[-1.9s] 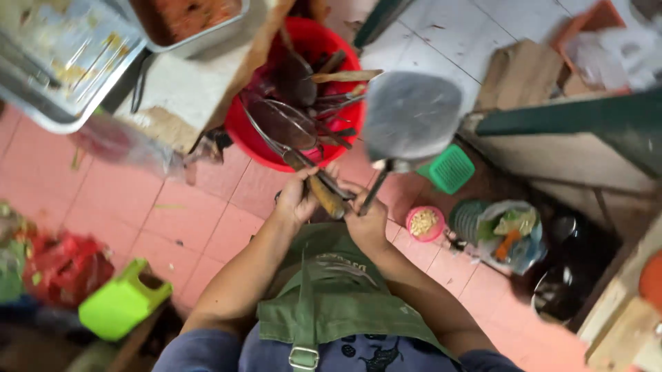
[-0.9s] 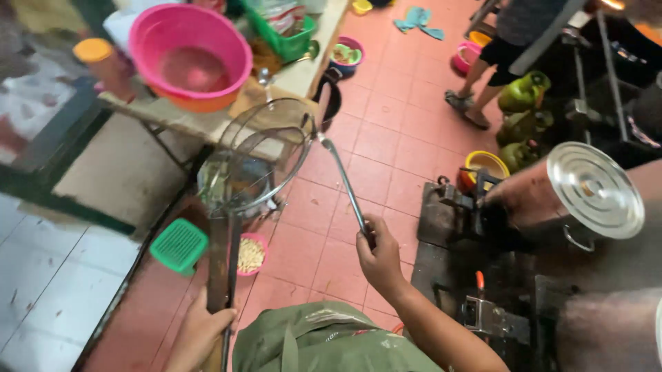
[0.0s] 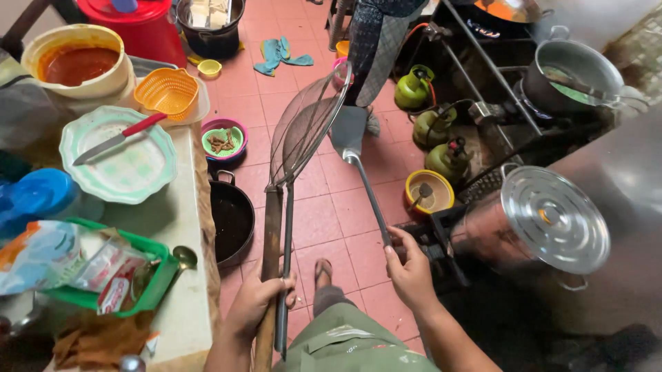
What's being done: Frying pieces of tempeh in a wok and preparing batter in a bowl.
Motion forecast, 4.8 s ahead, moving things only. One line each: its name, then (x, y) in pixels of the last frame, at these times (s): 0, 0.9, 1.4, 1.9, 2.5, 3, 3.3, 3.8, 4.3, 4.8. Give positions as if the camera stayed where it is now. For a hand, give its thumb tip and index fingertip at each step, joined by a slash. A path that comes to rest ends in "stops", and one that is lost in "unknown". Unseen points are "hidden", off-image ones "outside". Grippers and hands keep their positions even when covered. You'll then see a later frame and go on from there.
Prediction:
wire mesh strainers with long handles: (290, 176) (274, 87) (302, 54) outside outside outside outside outside outside outside
long metal spatula: (360, 170) (299, 90) (339, 64) (355, 17) outside outside outside outside outside outside
left hand: (289, 283)/(289, 262) (278, 176)/(266, 160) (291, 136)/(286, 122) (287, 43)/(286, 38) outside outside outside outside outside outside
right hand: (386, 250)/(387, 230) (325, 148)/(319, 122) (347, 121)/(350, 95) (354, 60)/(364, 48) outside outside outside outside outside outside

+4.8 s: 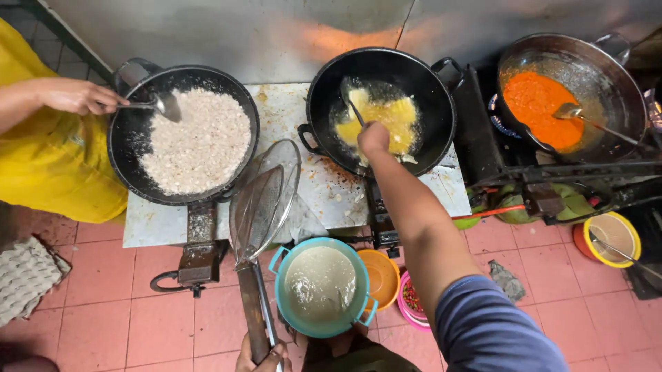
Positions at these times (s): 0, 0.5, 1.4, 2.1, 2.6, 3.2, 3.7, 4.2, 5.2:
wire mesh strainers with long handles: (255, 238) (284, 203) (328, 186) (291, 235) (285, 237) (287, 237) (279, 240) (280, 241) (272, 243)
long metal spatula: (355, 110) (403, 135) (426, 168) (435, 162) (400, 164) (402, 169) (426, 156) (425, 162) (416, 144)
battered tempeh piece: hidden hidden hidden (405, 163) (405, 163) (389, 152) (379, 148) (365, 150) (365, 150)
left hand: (280, 346)/(264, 322) (299, 313)/(291, 285) (317, 301)/(314, 266) (327, 364)/(317, 344) (326, 358)/(314, 343) (325, 355)/(314, 337) (320, 357)/(309, 343) (317, 357)/(305, 337) (316, 353)/(301, 325)
right hand: (362, 128)/(365, 125) (433, 165)/(427, 153) (457, 209)/(451, 195) (469, 141)/(466, 135) (424, 164)/(421, 161) (443, 159)/(444, 158) (452, 159)/(453, 154) (458, 172)/(458, 166) (447, 165)/(445, 160)

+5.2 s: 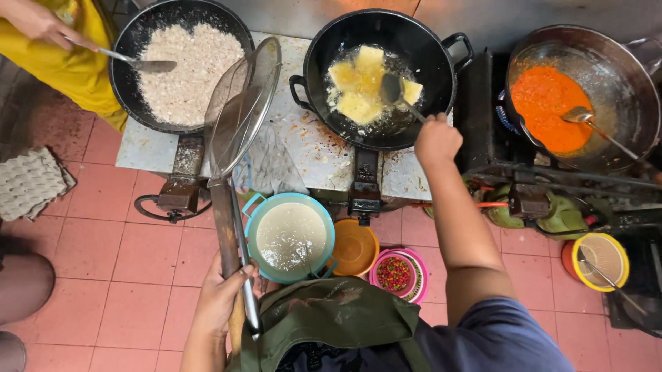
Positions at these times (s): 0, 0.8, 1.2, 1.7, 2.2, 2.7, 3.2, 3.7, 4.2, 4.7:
wire mesh strainers with long handles: (230, 160) (232, 156) (228, 158) (231, 159) (232, 159) (239, 158) (237, 160) (235, 160) (242, 163) (245, 160)
long metal spatula: (404, 103) (397, 118) (395, 112) (374, 116) (369, 121) (365, 118) (356, 113) (388, 113) (392, 129) (389, 129)
battered tempeh piece: (358, 107) (358, 107) (358, 107) (346, 105) (345, 101) (345, 102) (332, 109) (344, 104) stops
left hand: (251, 268)/(245, 243) (245, 257)/(249, 230) (245, 261)/(249, 233) (246, 260)/(251, 232) (248, 261)/(253, 234) (251, 262)/(255, 234) (249, 263)/(254, 235) (247, 263)/(253, 237) (251, 265)/(256, 237) (255, 262)/(258, 235)
right hand: (431, 130)/(431, 126) (417, 161)/(417, 154) (412, 149)/(414, 143) (394, 144)/(394, 138) (386, 148)/(388, 143) (382, 157)/(383, 151) (383, 166)/(384, 149) (413, 155)/(412, 148) (425, 141)/(429, 140) (416, 156)/(414, 152)

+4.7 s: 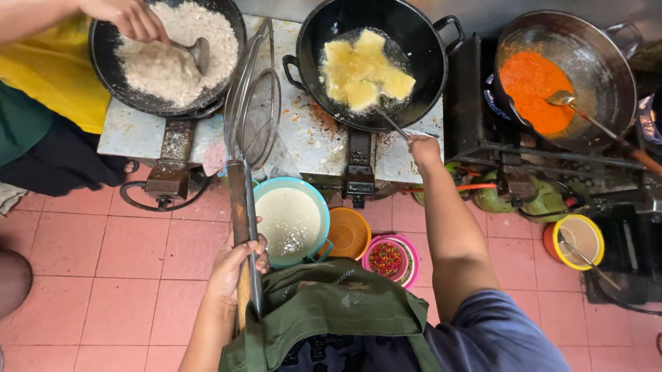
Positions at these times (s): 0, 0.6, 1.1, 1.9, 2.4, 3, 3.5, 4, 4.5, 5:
wire mesh strainers with long handles: (243, 143) (250, 145) (253, 144) (257, 143) (264, 143) (266, 143) (269, 144) (266, 149) stops
long metal spatula: (383, 115) (386, 109) (379, 113) (411, 107) (401, 115) (395, 116) (390, 114) (389, 110) (379, 114) (419, 90)
battered tempeh piece: (397, 85) (397, 85) (397, 85) (387, 99) (374, 96) (362, 100) (359, 99) (358, 96) (356, 112) (364, 91)
battered tempeh piece: (361, 95) (370, 102) (367, 78) (367, 78) (367, 78) (367, 78) (367, 78) (367, 78) (367, 78) hidden
left hand: (255, 245)/(258, 218) (259, 245)/(262, 221) (259, 244)/(264, 220) (261, 243)/(266, 219) (266, 242)/(270, 218) (267, 243)/(272, 219) (269, 243)/(273, 220) (268, 248)/(272, 223) (266, 248)/(272, 224) (265, 252)/(270, 228)
right hand: (409, 141)/(408, 138) (420, 155)/(415, 137) (414, 161)/(411, 145) (445, 119)/(450, 120) (432, 142)/(431, 137) (423, 145)/(425, 139) (419, 147)/(420, 140) (421, 145)/(422, 136) (416, 157)/(413, 142) (434, 124)/(437, 120)

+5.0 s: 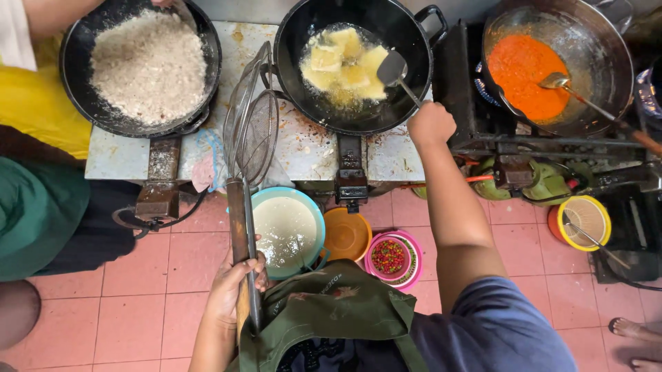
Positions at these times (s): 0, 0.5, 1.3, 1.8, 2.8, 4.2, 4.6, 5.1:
wire mesh strainers with long handles: (243, 162) (238, 166) (236, 170) (232, 172) (244, 168) stops
long metal spatula: (401, 83) (382, 94) (412, 78) (378, 99) (417, 94) (398, 89) (399, 101) (393, 109)
battered tempeh piece: (373, 60) (371, 61) (364, 68) (364, 73) (400, 67) (374, 97) (378, 91) (368, 89)
right hand: (420, 116)/(423, 111) (402, 105)/(403, 107) (424, 105)/(429, 103) (399, 120)/(400, 118) (441, 125)/(441, 123) (425, 127)/(423, 121) (432, 113)/(436, 111) (424, 129)/(423, 128)

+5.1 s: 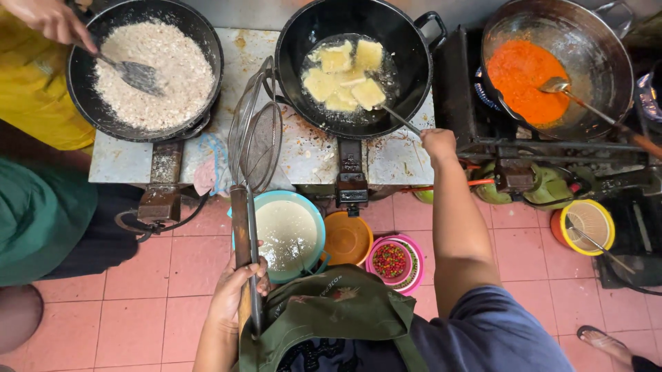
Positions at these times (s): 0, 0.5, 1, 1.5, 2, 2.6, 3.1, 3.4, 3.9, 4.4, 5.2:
wire mesh strainers with long handles: (246, 172) (240, 172) (247, 171) (244, 170) (236, 172) (237, 170) (241, 167) (244, 168) (242, 170) (226, 180) (235, 179)
long metal spatula: (393, 114) (400, 125) (367, 125) (371, 100) (373, 85) (392, 74) (395, 79) (409, 95) (405, 82) (366, 78) (373, 76)
battered tempeh piece: (368, 94) (377, 108) (342, 100) (355, 90) stops
battered tempeh piece: (368, 55) (368, 55) (368, 55) (368, 55) (368, 55) (371, 40) (382, 46) (393, 57) (381, 66) stops
battered tempeh piece: (335, 58) (335, 58) (335, 58) (335, 58) (335, 58) (335, 58) (335, 58) (335, 58) (335, 58) (335, 58) (346, 29)
left hand: (256, 268)/(260, 242) (250, 267)/(255, 243) (252, 264)/(257, 241) (252, 266)/(257, 242) (248, 270)/(254, 244) (253, 263)/(257, 240) (255, 262)/(259, 236) (256, 263)/(261, 238) (253, 267)/(258, 241) (245, 273)/(249, 249) (250, 273)/(255, 248)
right hand: (424, 133)/(423, 132) (427, 164)/(423, 151) (408, 169)/(403, 154) (407, 138)/(400, 121) (414, 125)/(408, 109) (414, 92)/(415, 89) (425, 104)/(425, 103) (442, 125)/(442, 130) (428, 114)/(430, 112) (383, 93)/(383, 91) (387, 97)/(386, 93)

